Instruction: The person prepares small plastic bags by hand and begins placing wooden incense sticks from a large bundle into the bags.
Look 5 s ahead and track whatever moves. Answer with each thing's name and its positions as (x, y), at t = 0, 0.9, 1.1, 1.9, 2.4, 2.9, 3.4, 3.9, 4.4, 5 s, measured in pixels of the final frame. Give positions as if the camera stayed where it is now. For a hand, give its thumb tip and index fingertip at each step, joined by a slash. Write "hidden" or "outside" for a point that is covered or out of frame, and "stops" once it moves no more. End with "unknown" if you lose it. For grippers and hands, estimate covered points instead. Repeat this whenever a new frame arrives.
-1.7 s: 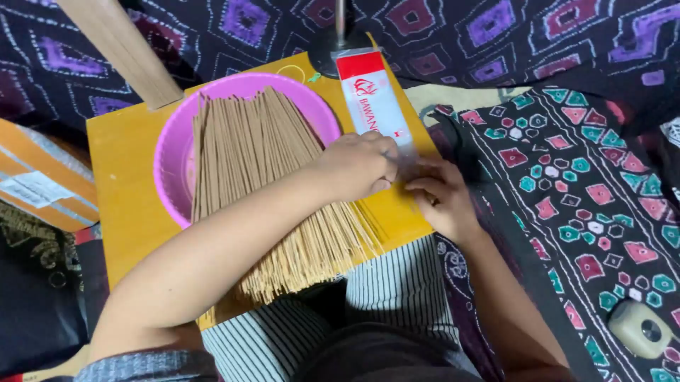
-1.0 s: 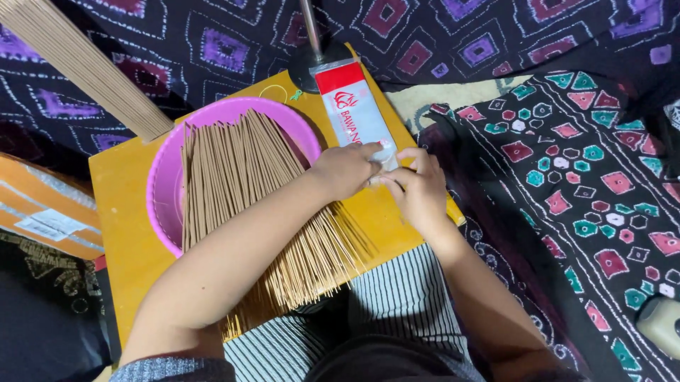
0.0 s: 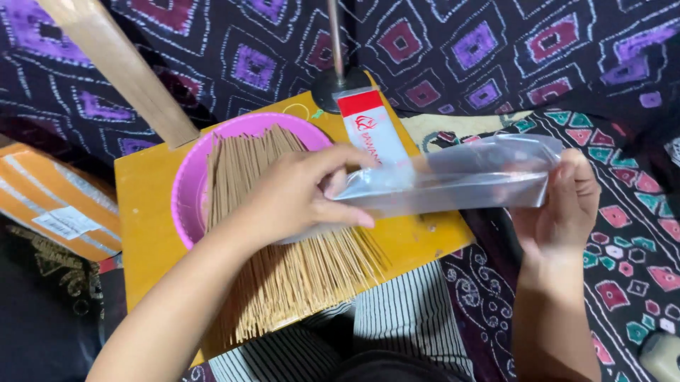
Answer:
long clear plastic bag: (441, 178) (266, 152) (238, 143) (266, 162) (270, 148) (266, 143) (259, 145) (265, 143) (259, 160) (241, 174)
left hand: (369, 227)/(368, 174) (188, 196)/(165, 174) (196, 192)/(177, 219) (244, 196)/(226, 180) (253, 201)/(246, 177) (263, 204)/(258, 184) (255, 203)/(246, 182) (239, 197)/(236, 193) (252, 202)/(259, 197) (263, 213)/(255, 227)
right hand: (568, 172)/(555, 175) (363, 111)/(369, 95) (319, 142)/(333, 117) (276, 193)/(284, 149) (288, 190)/(282, 179) (279, 203)/(276, 184) (284, 187)/(281, 186) (295, 181)/(290, 182) (298, 193)/(308, 180) (291, 194)/(293, 210)

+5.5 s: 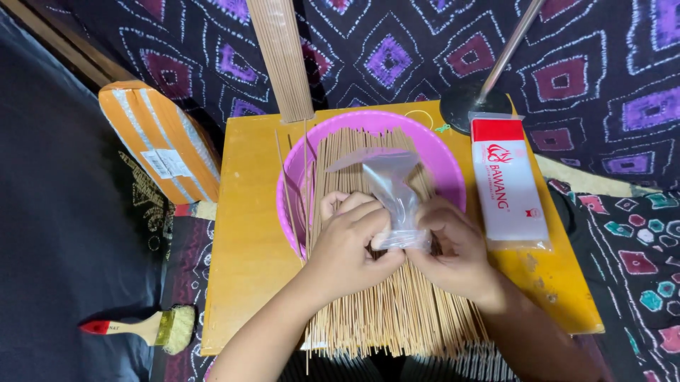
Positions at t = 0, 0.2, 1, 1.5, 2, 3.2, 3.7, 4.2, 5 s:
long clear plastic bag: (391, 186) (404, 184) (409, 225) (409, 308) outside outside outside outside outside
left hand: (399, 247)/(377, 249) (399, 230)/(378, 242) (393, 254)/(399, 259) (399, 320)/(388, 348) outside outside outside outside outside
right hand: (403, 246)/(419, 231) (412, 236)/(430, 236) (436, 247)/(439, 259) (481, 351)/(470, 356) outside outside outside outside outside

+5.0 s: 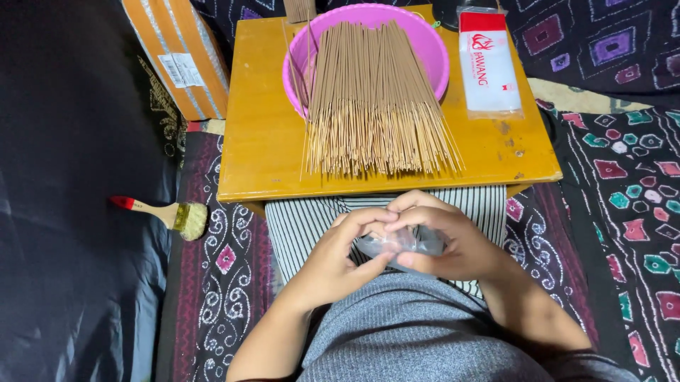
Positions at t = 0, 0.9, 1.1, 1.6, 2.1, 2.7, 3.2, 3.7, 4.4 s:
long clear plastic bag: (402, 242) (405, 281) (390, 275) (392, 284) (380, 310) (399, 291) (377, 301) (378, 276) (387, 226)
left hand: (391, 258)/(392, 217) (401, 273)/(402, 233) (395, 260)/(394, 234) (394, 266)/(376, 270) (374, 264)/(375, 277) (390, 254)/(389, 240) (377, 242)/(376, 201) (409, 248)/(398, 225) (383, 223)/(362, 235)
right hand: (395, 259)/(386, 233) (432, 270)/(429, 279) (416, 268)/(414, 274) (412, 269)/(413, 272) (412, 284)/(414, 283) (416, 263)/(419, 257) (409, 254)/(411, 271) (411, 245)/(413, 256) (399, 235)/(401, 240)

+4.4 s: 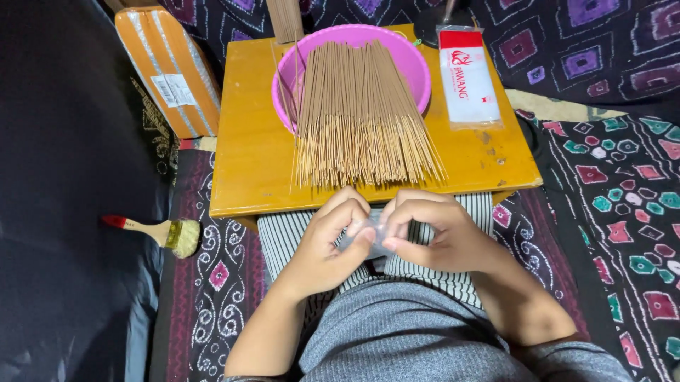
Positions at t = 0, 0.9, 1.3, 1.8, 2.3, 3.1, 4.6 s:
long clear plastic bag: (374, 233) (372, 235) (386, 247) (385, 245) (388, 243) (386, 242) (390, 255)
left hand: (370, 231)/(350, 243) (390, 236)/(373, 212) (384, 246)/(363, 223) (373, 236)/(356, 216) (379, 228)/(373, 229) (377, 231)/(372, 226) (366, 241)/(354, 243)
right hand: (386, 241)/(388, 246) (391, 233)/(392, 234) (414, 214)/(413, 220) (418, 222)/(416, 228) (408, 228)/(405, 232) (419, 230)/(411, 234) (421, 233)/(417, 236)

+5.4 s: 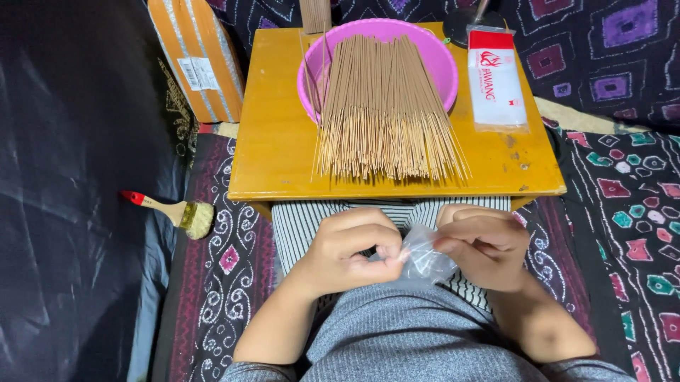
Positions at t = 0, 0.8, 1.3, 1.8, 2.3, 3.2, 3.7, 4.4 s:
long clear plastic bag: (425, 258) (419, 255) (413, 290) (383, 270) (387, 274) (398, 246) (382, 252) (385, 262)
left hand: (406, 245)/(397, 258) (401, 238)/(405, 242) (410, 261)/(429, 247) (423, 272)/(408, 251) (394, 241)/(391, 254) (393, 208)/(387, 194) (386, 205)/(388, 195) (386, 221)/(386, 219)
right hand: (437, 239)/(431, 246) (433, 254)/(427, 264) (449, 296)/(446, 277) (430, 275)/(421, 256) (405, 255)/(425, 255) (391, 244)/(391, 235) (383, 238)/(387, 250) (407, 237)/(408, 244)

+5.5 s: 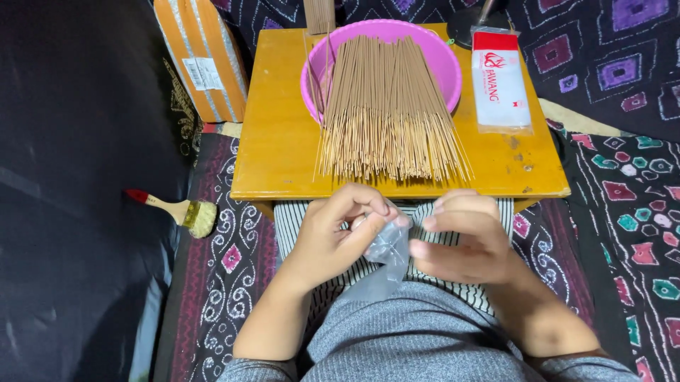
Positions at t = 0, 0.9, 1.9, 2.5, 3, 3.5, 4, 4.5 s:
long clear plastic bag: (387, 256) (397, 266) (394, 258) (402, 244) (404, 246) (399, 248) (397, 249) (395, 251)
left hand: (388, 210)/(386, 211) (393, 236)/(386, 241) (396, 215)/(407, 194) (389, 207)/(395, 174) (390, 211)/(397, 183) (393, 215)/(399, 187) (390, 220)/(395, 197) (386, 222)/(390, 200)
right hand: (410, 243)/(412, 246) (424, 268)/(415, 244) (395, 255)/(391, 258) (432, 251)/(427, 254) (419, 229)/(428, 217) (419, 224)/(418, 236) (415, 232)/(413, 241) (416, 237)/(417, 251)

